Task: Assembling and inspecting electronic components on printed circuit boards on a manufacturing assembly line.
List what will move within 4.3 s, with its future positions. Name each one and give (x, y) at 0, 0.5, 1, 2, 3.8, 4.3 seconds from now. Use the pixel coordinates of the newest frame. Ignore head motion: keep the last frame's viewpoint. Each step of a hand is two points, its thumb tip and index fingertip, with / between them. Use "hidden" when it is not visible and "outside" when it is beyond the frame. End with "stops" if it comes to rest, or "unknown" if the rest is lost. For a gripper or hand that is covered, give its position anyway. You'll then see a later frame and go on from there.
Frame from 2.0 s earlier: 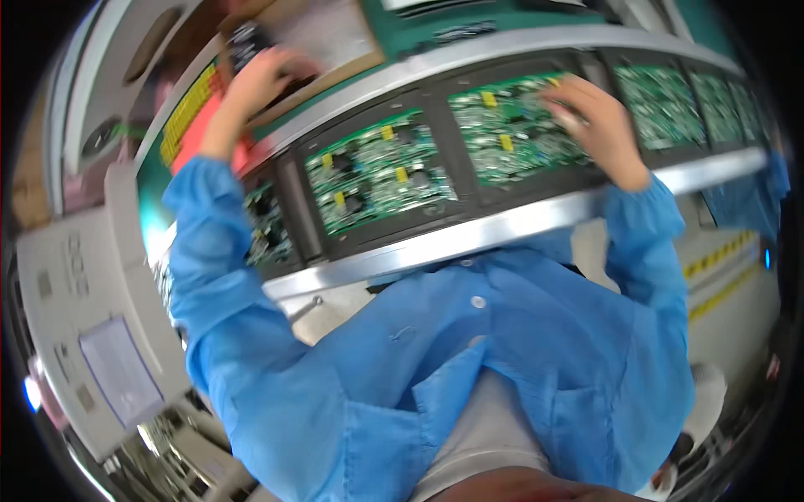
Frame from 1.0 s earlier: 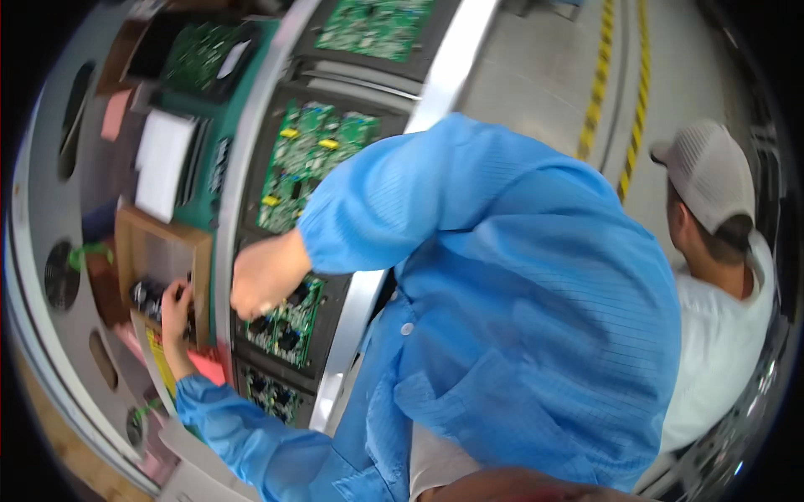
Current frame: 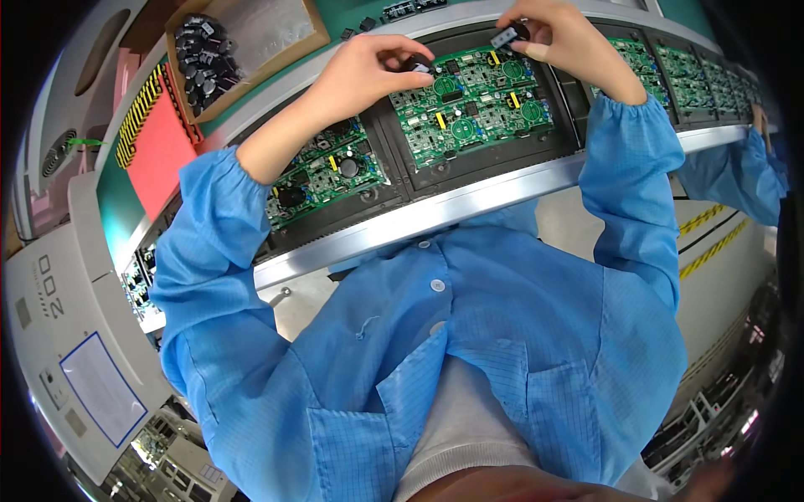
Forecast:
black cylindrical capacitor: (418, 65) (437, 80) (451, 78) (440, 79) stops
black cylindrical capacitor: (509, 35) (518, 63) stops
black cylindrical capacitor: hidden hidden hidden hidden (256, 59) (246, 41)
left hand: (425, 82)/(424, 63) (440, 90)/(455, 68) (447, 85)/(463, 70) (229, 75)/(215, 55) (266, 61)/(261, 50) (260, 39)/(251, 33)
right hand: (528, 46)/(510, 23) (518, 70)/(511, 49) (520, 69)/(513, 49) (549, 118)/(547, 106) (561, 123)/(558, 117) (563, 119)/(561, 112)

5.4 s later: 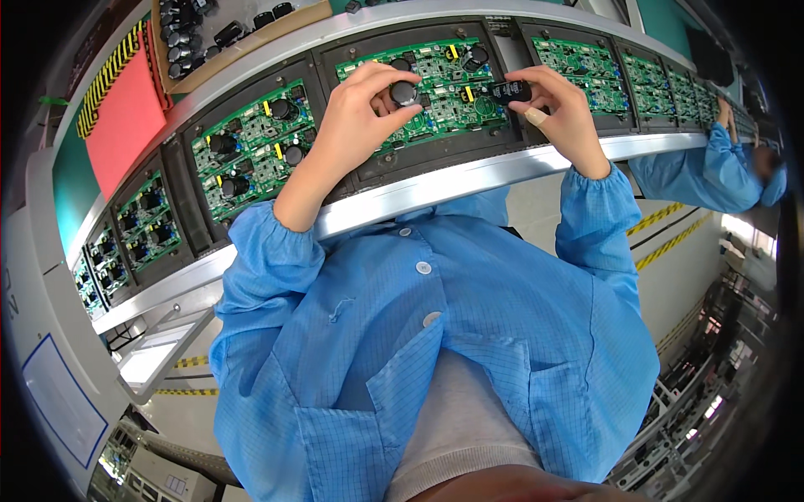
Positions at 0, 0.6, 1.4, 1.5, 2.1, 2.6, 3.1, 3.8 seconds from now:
black cylindrical capacitor: (403, 93) (407, 114) stops
black cylindrical capacitor: (509, 92) (496, 105) (490, 104) (483, 101) (492, 105) (485, 103) stops
left hand: (418, 109)/(417, 77) (406, 127)/(420, 102) (395, 125)/(414, 105) (407, 125)/(421, 104) (392, 93)/(402, 80) (350, 59)/(357, 51) (344, 59)/(350, 49) (354, 58)/(361, 52)
right hand: (526, 110)/(510, 81) (497, 116)/(489, 93) (490, 112)/(488, 98) (474, 112)/(470, 87) (494, 116)/(482, 91) outside outside outside

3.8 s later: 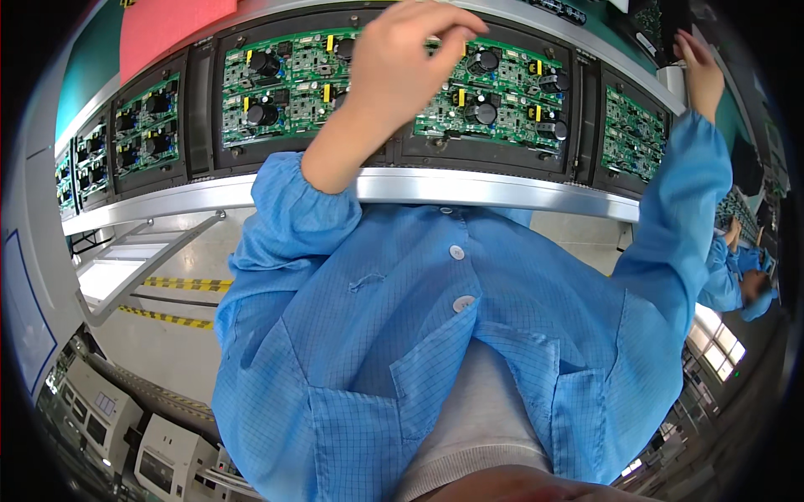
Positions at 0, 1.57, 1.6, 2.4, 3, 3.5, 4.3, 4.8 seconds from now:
left hand: (466, 31)/(476, 29) (497, 187)/(499, 181) (498, 188)/(501, 183) (531, 220)/(534, 217) (567, 243)/(572, 240) (615, 181)/(627, 184) (618, 141)/(629, 147) (614, 145)/(618, 147)
right hand: (679, 40)/(678, 31) (580, 170)/(581, 162) (591, 169)/(591, 160) (621, 181)/(620, 172) (679, 182)/(683, 175) (658, 163)/(664, 153) (649, 169)/(656, 161) (658, 173)/(666, 164)

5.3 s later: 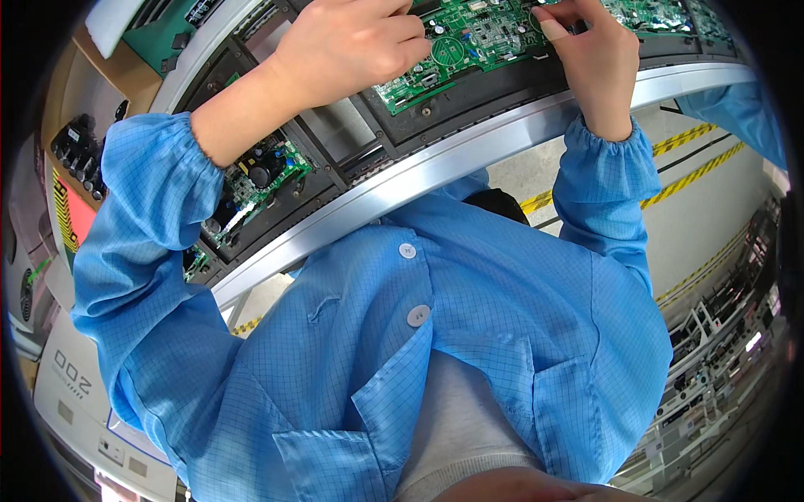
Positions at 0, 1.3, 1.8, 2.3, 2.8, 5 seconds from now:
left hand: (415, 37)/(427, 31) (336, 59)/(338, 57) unknown

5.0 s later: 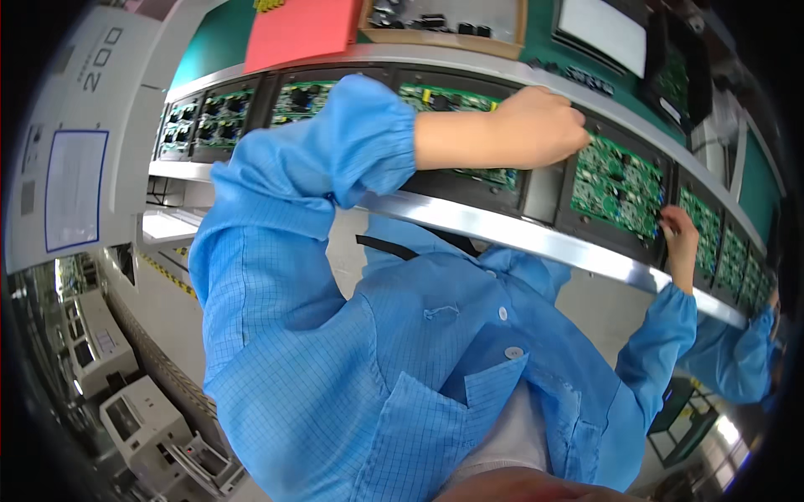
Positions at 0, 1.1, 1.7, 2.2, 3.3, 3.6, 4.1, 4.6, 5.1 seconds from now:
yellow and black component: hidden hidden hidden hidden (584, 136) (587, 144) (588, 164) (587, 186) (588, 186)
yellow and black component: hidden hidden hidden (588, 36) (643, 169) stops
yellow and black component: hidden hidden hidden hidden (650, 176) (655, 200) (635, 209) stops
left hand: (564, 148)/(564, 142) (278, 9)/outside (274, 4)/outside outside (585, 148)/(595, 139) (588, 150)/(597, 142) (595, 149)/(602, 141) (581, 189)/(592, 186) (579, 188)/(591, 185)
right hand: (664, 224)/(666, 211) outside outside (596, 50)/(595, 27) (648, 177)/(649, 161) (651, 211)/(658, 190) (637, 216)/(644, 202) (645, 211)/(651, 208) (655, 227)/(659, 220)

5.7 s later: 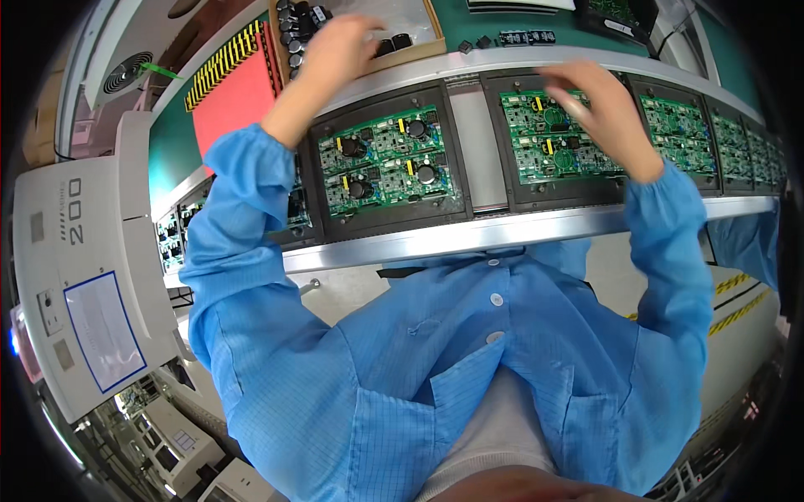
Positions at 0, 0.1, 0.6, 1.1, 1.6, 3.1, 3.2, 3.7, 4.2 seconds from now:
black cylindrical capacitor: hidden (357, 53) (356, 52) (549, 100) (554, 109) stops
black cylindrical capacitor: (401, 41) (401, 41) (385, 19) (611, 104) (612, 116) stops
black cylindrical capacitor: (383, 48) (383, 48) (383, 48) (383, 48) (383, 48) (399, 41) (401, 39) (404, 27) (491, 71)
left hand: (372, 41)/(380, 25) (351, 48)/(356, 35) (341, 53)/(355, 44) (548, 112)/(563, 90) (549, 118)/(565, 103) (412, 42)/(401, 25) (412, 44)/(404, 31) (420, 32)/(407, 28) (500, 58)/(501, 63)
right hand: (555, 91)/(548, 69) (470, 53)/(459, 34) (383, 27)/(389, 19) (620, 110)/(612, 94) (616, 123)/(608, 103) (622, 126)/(610, 105) (623, 125)/(611, 104) (623, 131)/(611, 111) (623, 125)/(609, 103)

